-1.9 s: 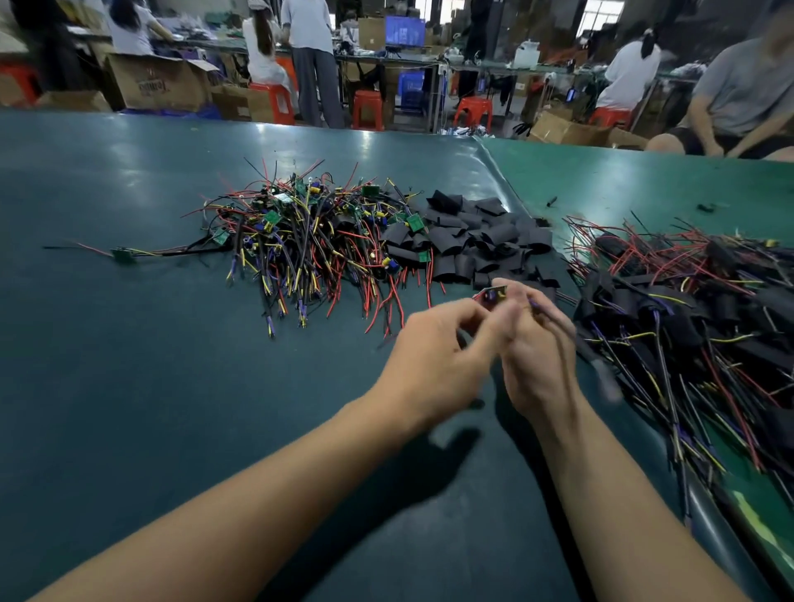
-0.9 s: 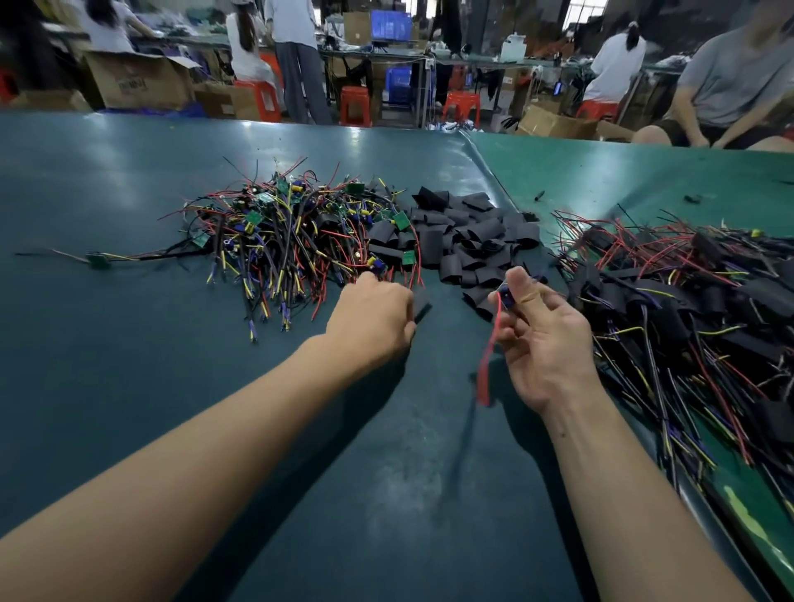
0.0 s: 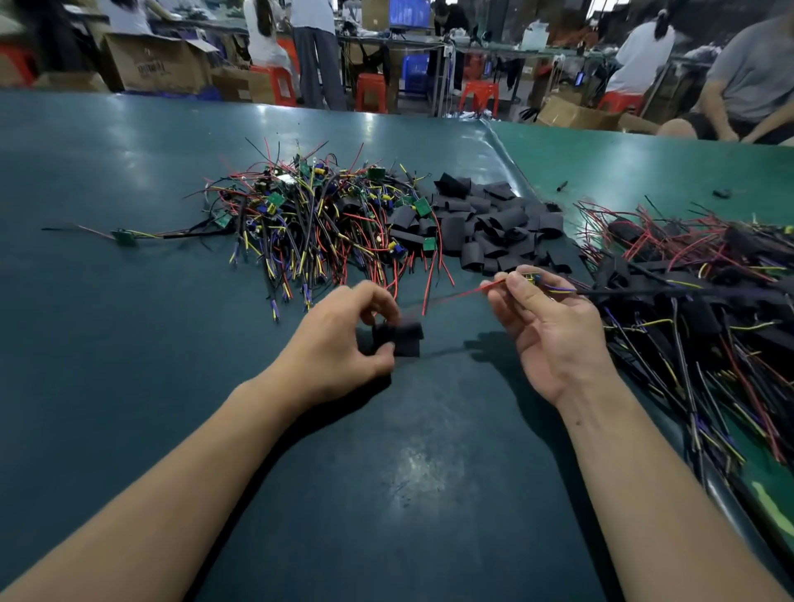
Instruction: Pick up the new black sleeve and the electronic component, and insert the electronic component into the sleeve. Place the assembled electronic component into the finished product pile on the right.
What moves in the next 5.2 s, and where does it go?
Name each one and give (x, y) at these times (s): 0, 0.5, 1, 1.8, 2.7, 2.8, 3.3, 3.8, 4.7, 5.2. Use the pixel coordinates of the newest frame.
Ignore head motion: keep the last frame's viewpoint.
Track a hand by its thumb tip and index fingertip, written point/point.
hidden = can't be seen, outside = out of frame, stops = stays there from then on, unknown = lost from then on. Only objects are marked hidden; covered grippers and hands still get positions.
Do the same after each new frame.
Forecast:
small circuit board with wires: (531, 282) (534, 279) (528, 281) (515, 287) (432, 312) (427, 315) (422, 307) (413, 312) hidden hidden
black sleeve: (398, 336) (388, 315) (389, 314) (386, 311) (402, 310) (403, 314) (404, 311) (414, 311) hidden hidden
left hand: (389, 348)/(394, 317) (384, 333)/(383, 289) (385, 335)/(387, 290) (379, 329)/(390, 291) (393, 332)/(403, 286) (396, 338)/(407, 290) (396, 331)/(408, 289) (403, 327)/(413, 291) (298, 283)/(290, 282) (276, 261)/(272, 247)
right hand: (506, 279)/(516, 269) (518, 274)/(538, 261) (513, 275)/(535, 265) (498, 281)/(518, 272) (452, 284)/(436, 290) (446, 291)/(445, 296) (449, 303)/(444, 299) (443, 294)/(444, 300) (544, 272)/(529, 284) (514, 278)/(500, 285)

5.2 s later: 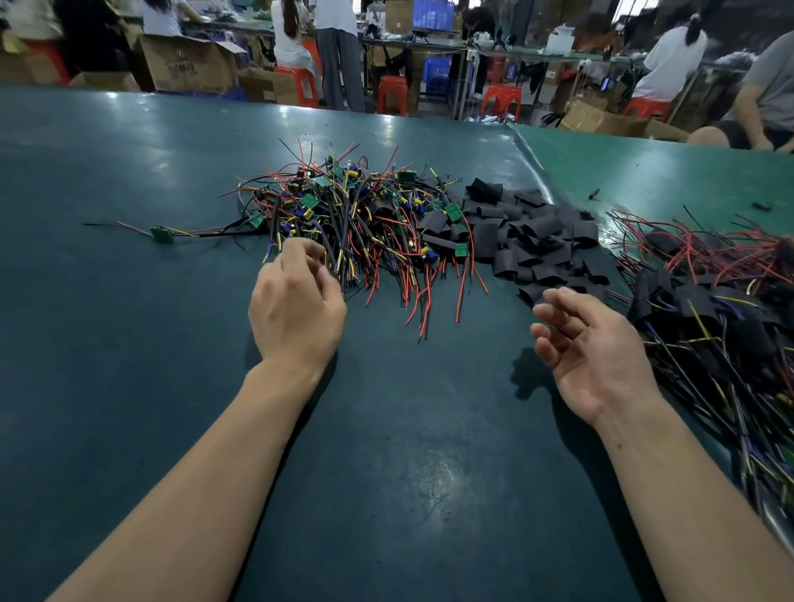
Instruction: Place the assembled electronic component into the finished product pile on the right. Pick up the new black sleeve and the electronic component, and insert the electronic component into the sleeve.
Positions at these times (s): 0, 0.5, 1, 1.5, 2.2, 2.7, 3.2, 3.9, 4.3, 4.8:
small circuit board with wires: hidden (354, 301) (459, 331) (481, 304) (510, 298) (510, 287) (565, 284) (570, 291) (571, 290) (555, 297)
black sleeve: hidden hidden hidden hidden (500, 310) (449, 349) (424, 301) (417, 287) stops
left hand: (315, 264)/(311, 249) (415, 336)/(444, 322) (440, 318)/(442, 297) (443, 313)/(442, 294) (455, 338)/(447, 342) (474, 359)/(467, 339) (427, 311)/(418, 284) (424, 298)/(406, 261) stops
right hand: (556, 288)/(542, 295) (458, 346)/(460, 304) (508, 293)/(538, 295) (496, 292)/(480, 310) (525, 280)/(516, 317) (532, 269)/(503, 289) (554, 283)/(566, 267) (547, 284)/(563, 280) (551, 284)/(568, 278) (538, 294)/(553, 289)

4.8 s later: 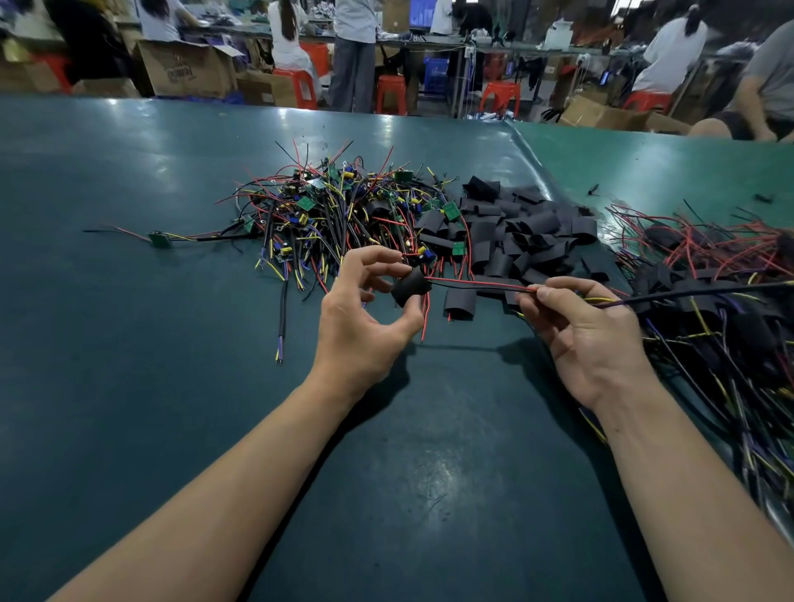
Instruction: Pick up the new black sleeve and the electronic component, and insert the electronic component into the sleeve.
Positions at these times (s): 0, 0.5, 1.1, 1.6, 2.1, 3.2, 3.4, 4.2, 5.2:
small circuit board with wires: (552, 294) (504, 314) (484, 311) (470, 306) (463, 312) (473, 307) (474, 308) (473, 311) (464, 309)
black sleeve: (411, 287) (442, 320) (455, 322) (441, 313) (445, 314) (456, 309) stops
left hand: (422, 298)/(401, 258) (443, 333)/(444, 289) (451, 332)/(451, 295) (441, 323)/(440, 289) (446, 324)/(447, 293) (457, 325)/(450, 281) (457, 319)/(447, 275) (458, 330)/(452, 288) (460, 331)/(440, 271)
right hand: (535, 291)/(550, 286) (515, 289)/(507, 287) (498, 294)/(509, 302) (481, 313)/(486, 304) (474, 320)/(478, 308) (490, 307)/(489, 300) (482, 311)/(489, 305) (485, 311)/(495, 308) (480, 307)/(486, 305)

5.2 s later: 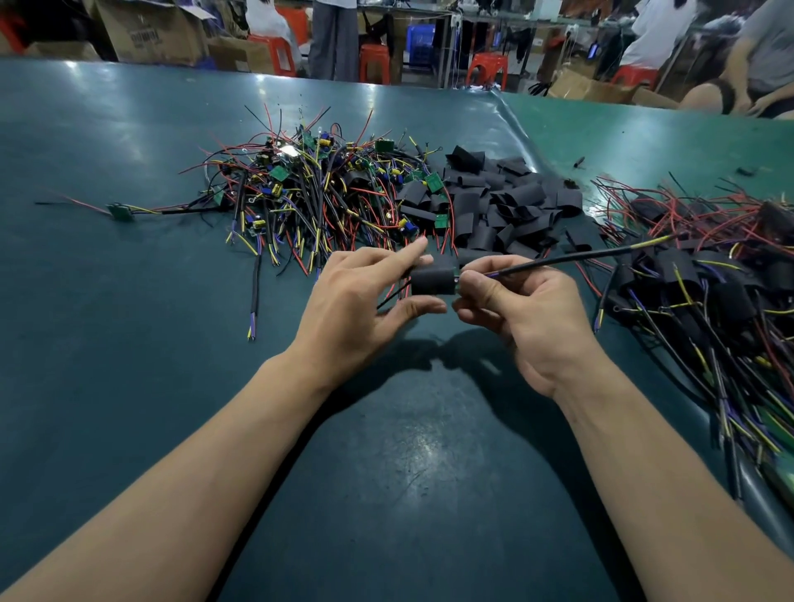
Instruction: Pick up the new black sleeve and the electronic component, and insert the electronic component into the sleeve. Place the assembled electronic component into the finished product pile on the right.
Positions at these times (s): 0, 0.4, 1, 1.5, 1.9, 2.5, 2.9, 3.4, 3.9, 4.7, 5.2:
small circuit board with wires: (444, 281) (425, 270) (430, 274) (456, 265) hidden hidden hidden hidden hidden hidden hidden
black sleeve: (433, 281) (410, 261) (422, 269) (452, 264) hidden hidden hidden hidden hidden hidden hidden
small circuit board with wires: (257, 267) (257, 267) (257, 267) (257, 267) (257, 267) (235, 240) (372, 304) (409, 362) (492, 243) (500, 276) (493, 303)
black sleeve: hidden hidden hidden hidden (442, 271) (442, 271) (442, 271) (442, 271) (428, 309) (427, 320) (404, 290)
left hand: (440, 302)/(420, 241) (408, 254)/(398, 242) (423, 264)/(420, 258) (430, 275)/(433, 252) (415, 277)/(416, 274) (264, 278)/(246, 271) (386, 286)/(375, 252) (436, 297)/(431, 303) (419, 325)/(438, 287) (427, 327)/(418, 321) (416, 299)/(414, 266)
right hand: (461, 278)/(468, 276) (440, 285)/(439, 270) (445, 286)/(441, 274) (456, 274)/(473, 265) (636, 235)/(647, 238) (570, 261)/(549, 265) (463, 283)/(460, 262) (479, 255)/(473, 246) (520, 234)/(482, 227) (520, 254)/(492, 259) (491, 267)/(488, 296)

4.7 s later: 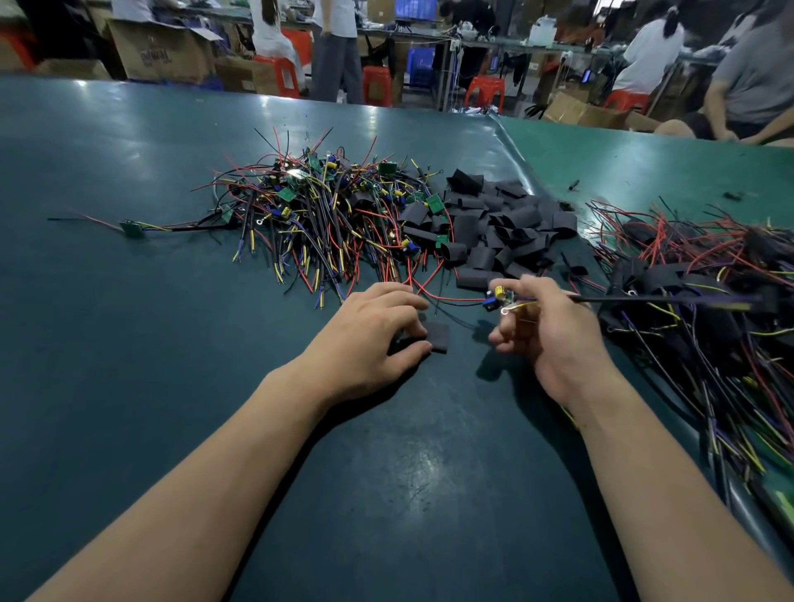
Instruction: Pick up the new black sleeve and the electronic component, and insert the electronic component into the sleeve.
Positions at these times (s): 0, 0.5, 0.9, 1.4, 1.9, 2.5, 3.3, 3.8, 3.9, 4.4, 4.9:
small circuit board with wires: (499, 298) (492, 324) (510, 284) (547, 268) (538, 282) (537, 285) (520, 298) (490, 288) (449, 305) (441, 302) (429, 307)
black sleeve: (428, 338) (407, 309) (384, 290) (391, 296) (390, 287) (384, 287) (376, 287) (417, 308) stops
left hand: (428, 344)/(420, 339) (418, 319)/(417, 286) (395, 298)/(386, 266) (397, 305)/(399, 274) (394, 297)/(392, 266) (391, 297)/(387, 268) (389, 291)/(382, 263) (423, 318)/(428, 289) (426, 319)/(431, 291) (421, 320)/(427, 291) (424, 318)/(430, 285)
right hand: (518, 276)/(491, 280) (491, 288)/(487, 315) (513, 282)/(523, 271) (539, 263)/(554, 250) (523, 277)/(539, 264) (525, 277)/(542, 264) (507, 295)/(518, 280) (476, 290)/(491, 272) (452, 298)/(460, 284) (453, 302)/(457, 298) (437, 307)/(434, 310)

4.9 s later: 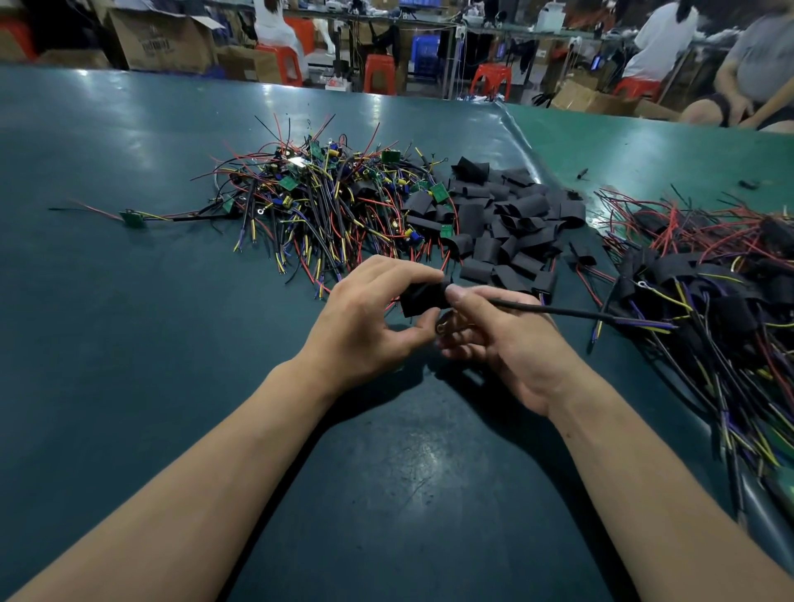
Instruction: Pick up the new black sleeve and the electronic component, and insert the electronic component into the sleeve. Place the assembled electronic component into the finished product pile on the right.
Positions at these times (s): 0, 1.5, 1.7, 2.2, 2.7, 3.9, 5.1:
small circuit board with wires: (433, 297) (739, 278) stops
black sleeve: (424, 298) (739, 275) stops
small circuit board with wires: hidden (416, 280) (451, 261) (486, 270) (514, 269) (552, 270) (577, 267)
black sleeve: hidden hidden hidden (479, 303) (437, 347) (400, 289) (408, 296)
left hand: (428, 308)/(435, 274) (474, 371)/(496, 365) (463, 308)/(450, 331) (424, 275)/(415, 313) (463, 355)/(457, 337) (416, 293)/(406, 270) (422, 302)/(411, 273)
right hand: (442, 297)/(438, 300) (446, 335)/(429, 285) (501, 257)/(492, 248) (531, 251)/(516, 264) (613, 232)/(566, 257) (528, 273)/(545, 253) (545, 262)/(570, 249)

